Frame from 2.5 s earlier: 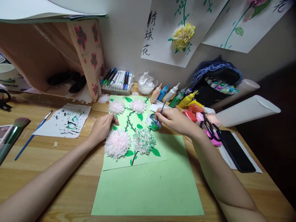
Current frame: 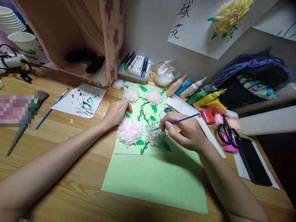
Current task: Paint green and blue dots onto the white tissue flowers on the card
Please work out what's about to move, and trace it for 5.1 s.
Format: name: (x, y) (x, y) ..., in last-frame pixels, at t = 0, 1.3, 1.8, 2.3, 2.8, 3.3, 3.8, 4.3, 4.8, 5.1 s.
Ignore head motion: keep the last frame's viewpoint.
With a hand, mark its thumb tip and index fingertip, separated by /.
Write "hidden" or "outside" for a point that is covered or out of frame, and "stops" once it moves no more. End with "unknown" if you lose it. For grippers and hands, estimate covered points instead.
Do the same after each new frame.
thin blue paintbrush: (177, 121) (194, 103) (173, 128) (170, 127) (170, 126) (166, 125) (173, 125) (173, 130) (166, 127) (166, 127)
right hand: (165, 123)/(161, 131) (184, 101)/(183, 113) (161, 130)/(157, 135) (159, 128)/(156, 133) (159, 128)/(157, 133) (159, 127)/(157, 133) (161, 127)/(158, 134) (161, 131)/(157, 136) (158, 128)/(156, 132) (157, 128)/(155, 133)

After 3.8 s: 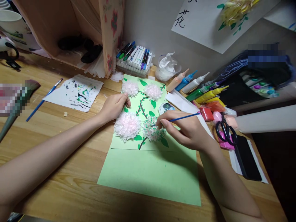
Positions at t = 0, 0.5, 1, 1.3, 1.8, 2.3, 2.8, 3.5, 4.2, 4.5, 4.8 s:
thin blue paintbrush: (173, 120) (173, 125) (166, 122) (165, 123) (188, 102) (197, 101) (167, 117) (165, 118) (184, 104) (183, 103) (181, 104)
right hand: (160, 122)/(157, 129) (160, 126)/(156, 131) (157, 123)/(155, 127) (156, 123)/(154, 128) (178, 103)/(177, 112) (183, 101)/(176, 114) (158, 118)/(155, 124) (156, 120)/(153, 124) (177, 103)/(177, 112) stops

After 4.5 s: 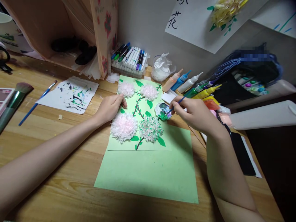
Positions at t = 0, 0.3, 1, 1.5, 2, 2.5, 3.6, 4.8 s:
thin blue paintbrush: (178, 103) (176, 104) (176, 102) (179, 100) (173, 102) (173, 102) (182, 97) (188, 96)
right hand: (173, 104)/(174, 112) (172, 105)/(174, 114) (172, 102)/(173, 112) (173, 101)/(174, 111) (167, 104)/(167, 112) (168, 103)/(167, 111) (172, 99)/(170, 109) (178, 97)/(170, 106)

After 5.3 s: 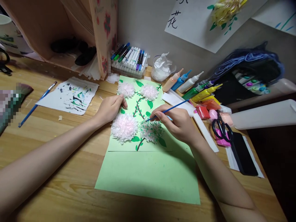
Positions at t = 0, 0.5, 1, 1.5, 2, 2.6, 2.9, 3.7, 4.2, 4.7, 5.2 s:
thin blue paintbrush: (166, 110) (164, 111) (164, 112) (160, 113) (163, 111) (181, 100) (180, 96) (177, 98) (166, 106) (161, 110) (163, 111)
right hand: (156, 113)/(151, 120) (154, 113)/(150, 120) (154, 115)/(149, 121) (152, 115)/(148, 121) (154, 113)/(150, 121) (176, 97)/(167, 109) (169, 97)/(171, 110) (170, 98)/(169, 108) (159, 105)/(154, 117) (153, 111)/(151, 121) (153, 113)/(151, 120)

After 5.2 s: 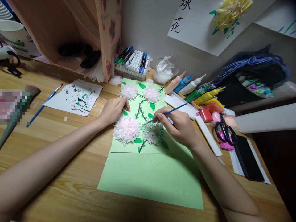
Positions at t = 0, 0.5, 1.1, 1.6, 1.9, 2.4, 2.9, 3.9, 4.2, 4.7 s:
thin blue paintbrush: (166, 113) (162, 114) (166, 113) (236, 99) (209, 129) (192, 126) (190, 126) stops
left hand: (126, 97)/(128, 110) (126, 97)/(128, 110) (127, 97)/(129, 110) (119, 91)/(125, 101) (112, 90)/(119, 94) (111, 90)/(114, 93) (111, 90)/(115, 93) (113, 91)/(118, 93) stops
right hand: (156, 115)/(153, 122) (154, 115)/(152, 121) (157, 114)/(154, 120) (237, 92)/(215, 99) (206, 123)/(199, 123) (191, 124)/(183, 124) (189, 124)/(180, 124) (187, 125)/(177, 123) stops

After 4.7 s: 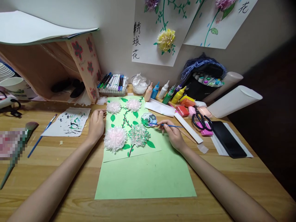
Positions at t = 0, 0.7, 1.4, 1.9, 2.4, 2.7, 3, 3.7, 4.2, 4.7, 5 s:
thin blue paintbrush: (167, 125) (167, 125) (168, 123) (168, 122) (168, 122) (168, 122) (169, 128) (168, 142) (167, 142) (169, 141) (170, 140)
right hand: (163, 124)/(157, 125) (165, 123)/(158, 124) (167, 120)/(161, 123) (168, 119)/(163, 121) (168, 118)/(163, 121) (168, 118)/(164, 121) (172, 126)/(166, 128) (163, 142)/(158, 142) (162, 142)/(157, 144) (165, 141)/(160, 142) (165, 140)/(160, 141)

